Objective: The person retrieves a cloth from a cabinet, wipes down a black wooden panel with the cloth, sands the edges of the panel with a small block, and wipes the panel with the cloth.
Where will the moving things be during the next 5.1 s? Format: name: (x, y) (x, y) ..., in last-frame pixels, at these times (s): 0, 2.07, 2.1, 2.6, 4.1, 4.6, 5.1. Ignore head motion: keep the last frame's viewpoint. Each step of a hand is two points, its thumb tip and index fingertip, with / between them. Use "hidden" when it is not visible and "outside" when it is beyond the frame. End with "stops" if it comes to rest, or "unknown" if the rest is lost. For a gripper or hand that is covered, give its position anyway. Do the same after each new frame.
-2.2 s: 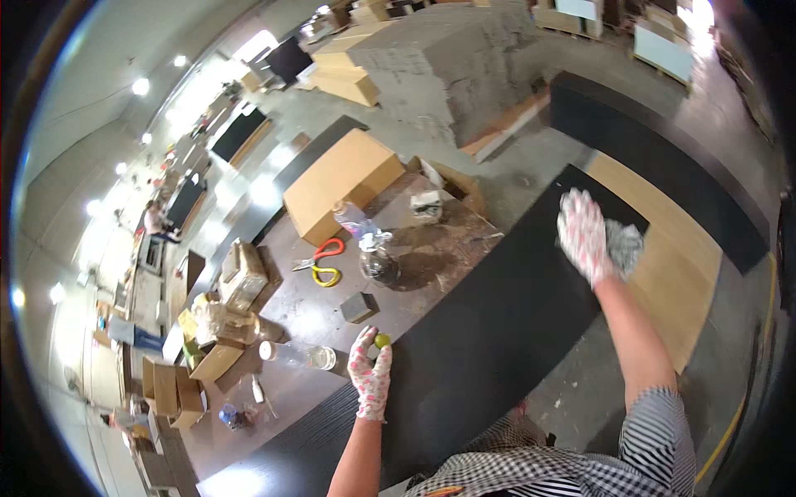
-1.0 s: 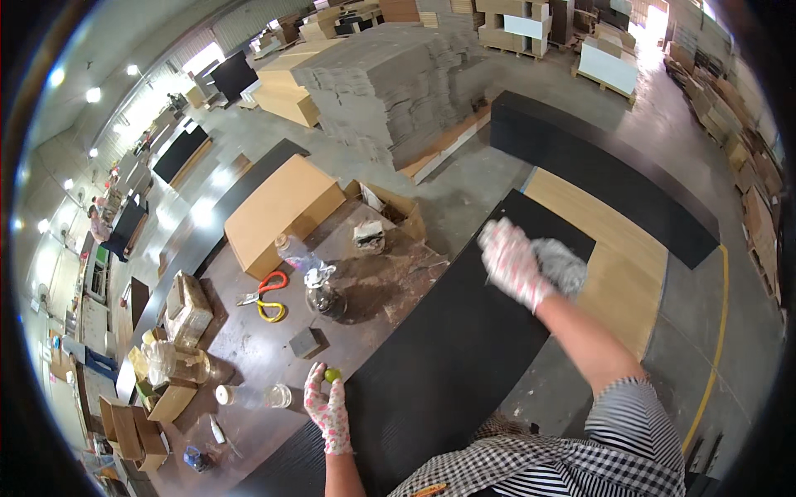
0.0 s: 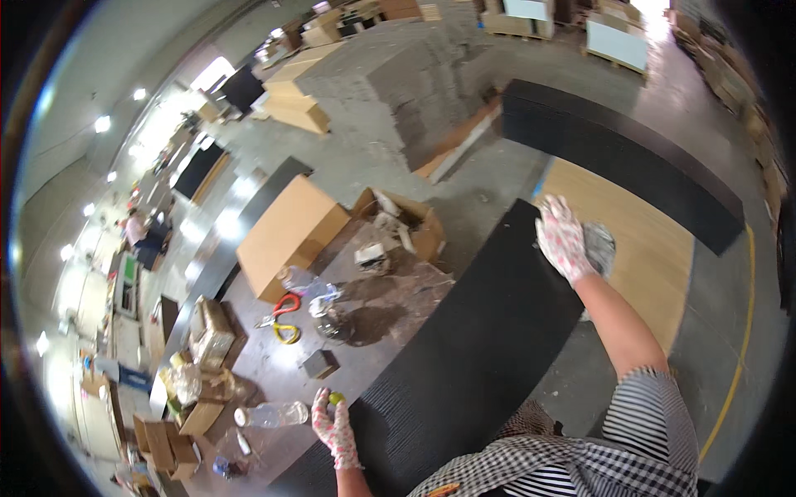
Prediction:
grey cloth rag: (595, 248) (535, 323) (538, 319) (529, 328) (575, 333) (546, 355) (517, 372)
left hand: (341, 404)/(327, 391) (359, 451)/(375, 428) (352, 434)/(368, 411) (332, 397)/(336, 382) (314, 396)/(316, 381) (316, 397)/(319, 382) (297, 446)/(301, 433)
right hand: (540, 225)/(541, 206) (470, 314)/(455, 304) (472, 313)/(457, 303) (464, 325)/(449, 315) (523, 331)/(514, 316) (503, 342)/(493, 327) (450, 354)/(442, 340)

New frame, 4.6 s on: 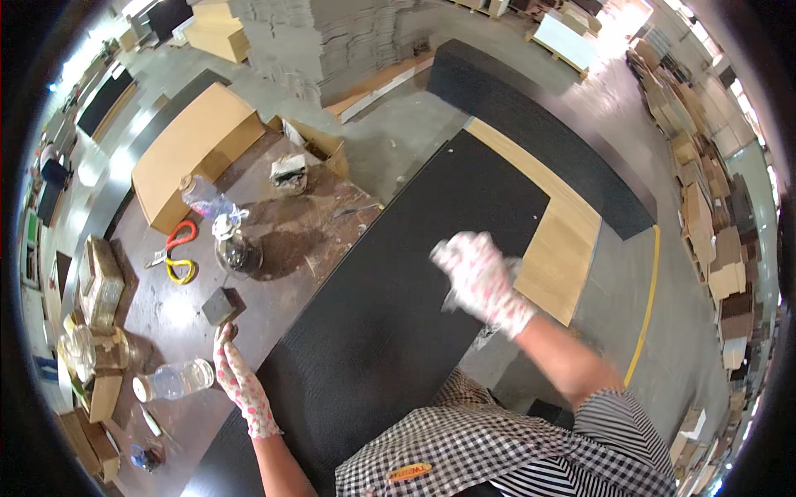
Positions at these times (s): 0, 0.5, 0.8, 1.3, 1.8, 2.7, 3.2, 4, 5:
grey cloth rag: (495, 288) (467, 304) (417, 364) (399, 373) (401, 411) outside (289, 474) (285, 491) outside
left hand: (226, 345)/(227, 326) (214, 416)/(216, 397) (171, 431)/(169, 416) (174, 421)/(174, 409) (171, 411)/(173, 395) (161, 453)/(157, 441) (164, 473)/(157, 464) outside/(154, 490) outside/(155, 492)
right hand: (446, 272)/(435, 255) (386, 284)/(375, 268) (317, 365)/(306, 352) (306, 386)/(294, 369) (327, 420)/(315, 390) (232, 490)/(221, 477) (234, 462)/(223, 451) (228, 451)/(226, 440) (211, 473)/(203, 462)

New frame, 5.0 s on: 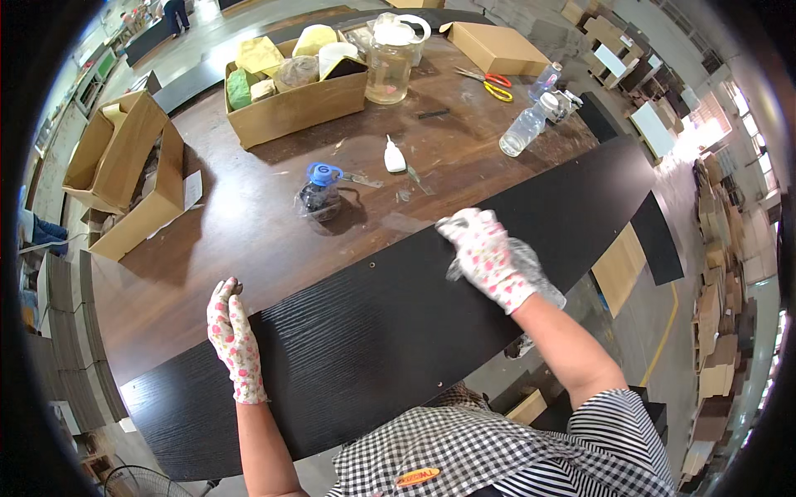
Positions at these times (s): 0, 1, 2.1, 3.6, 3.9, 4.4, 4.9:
grey cloth rag: (522, 263) (506, 312) (454, 389) (437, 344) (435, 338) (415, 378) (376, 420)
left hand: (232, 299)/(232, 281) (233, 289)/(233, 272) (253, 280)/(258, 259) (125, 390)/(118, 377) (124, 401)/(115, 395) (120, 386)/(112, 377) (117, 379)/(112, 370)
right hand: (457, 239)/(445, 226) (424, 326)/(414, 309) (484, 358)/(489, 342) (305, 336)/(297, 306) (347, 318)/(332, 293) (343, 353)/(331, 332) (368, 397)/(350, 390)

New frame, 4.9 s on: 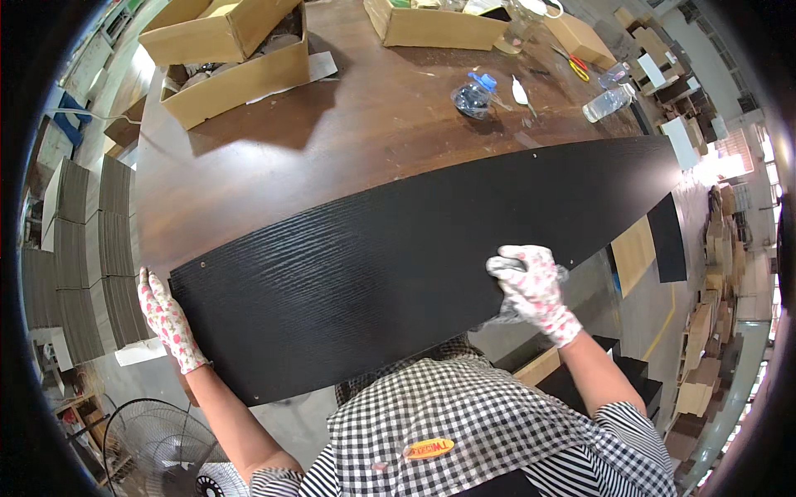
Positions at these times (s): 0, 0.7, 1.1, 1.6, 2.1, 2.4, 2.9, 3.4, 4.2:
grey cloth rag: (512, 304) (504, 311) (502, 322) (462, 334) (424, 353) (407, 355) (434, 342) (450, 322) (410, 294)
left hand: (150, 276)/(142, 266) (150, 264)/(142, 257) (156, 260)/(149, 250) (158, 257)/(152, 248) (161, 257)/(155, 249) (164, 253)/(159, 245) (164, 254)/(158, 247) (167, 256)/(160, 247) (170, 261)/(162, 251)
right hand: (501, 283)/(494, 271) (492, 312)/(485, 299) (503, 307)/(500, 295) (454, 328)/(442, 323) (404, 358)/(398, 342) (381, 372)/(371, 358) (421, 344)/(412, 334) (399, 277)/(388, 264) (332, 310)/(323, 295)

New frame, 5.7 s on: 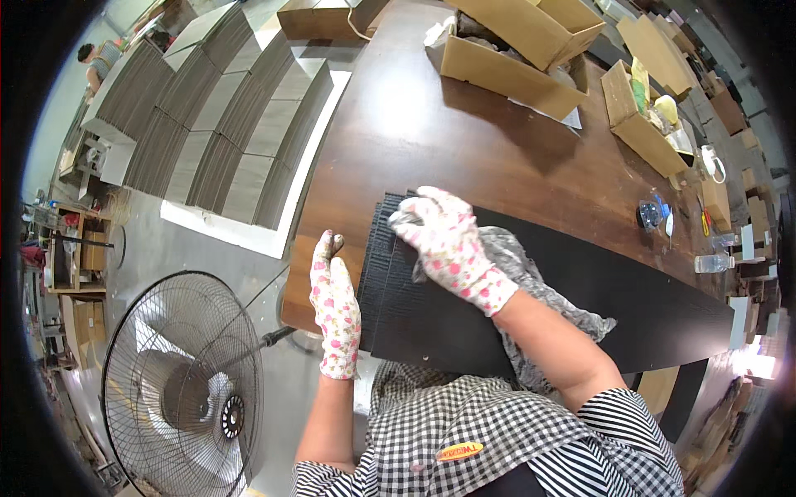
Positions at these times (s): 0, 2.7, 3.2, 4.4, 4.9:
grey cloth rag: (516, 276) (690, 361) (673, 355) (689, 346) (710, 348)
left hand: (337, 260)/(327, 235) (575, 224)/(582, 196) (622, 232)/(618, 202) (697, 297)/(703, 278) (687, 240)/(684, 215)
right hand: (414, 244)/(407, 231) (692, 323)/(683, 313) (667, 290)/(673, 290) (694, 316)/(698, 306) (712, 324)/(716, 318)

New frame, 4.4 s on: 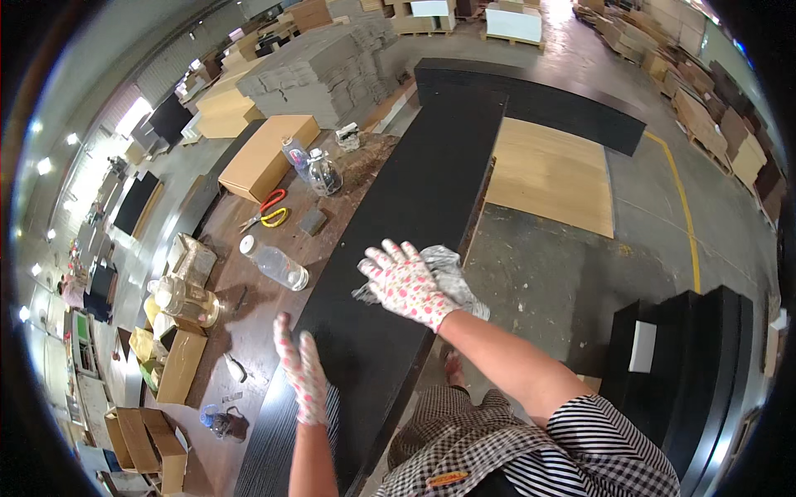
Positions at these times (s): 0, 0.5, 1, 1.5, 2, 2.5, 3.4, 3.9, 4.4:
grey cloth rag: (442, 273) (492, 152) (505, 112) (465, 73) (431, 72) (407, 152) (421, 159) (429, 140) (429, 145)
small black and white sanding block: (347, 130) (347, 130) (347, 130) (347, 130) (347, 130) (345, 134) (391, 91) (476, 103) (432, 103)
left hand: (305, 337)/(282, 316) (273, 283)/(247, 286) (238, 341)/(212, 352) (303, 226)/(278, 224) (380, 128)/(393, 126) (424, 175)/(400, 169) (435, 183)/(420, 171) (443, 154)/(439, 143) (444, 156)/(439, 144)
right hand: (373, 286)/(366, 263) (446, 153)/(442, 139) (465, 104)/(463, 97) (447, 53)/(438, 48) (414, 92)/(397, 88) (360, 130)/(351, 123) (393, 90)/(384, 83) (479, 103)/(471, 94) (437, 97)/(431, 93)

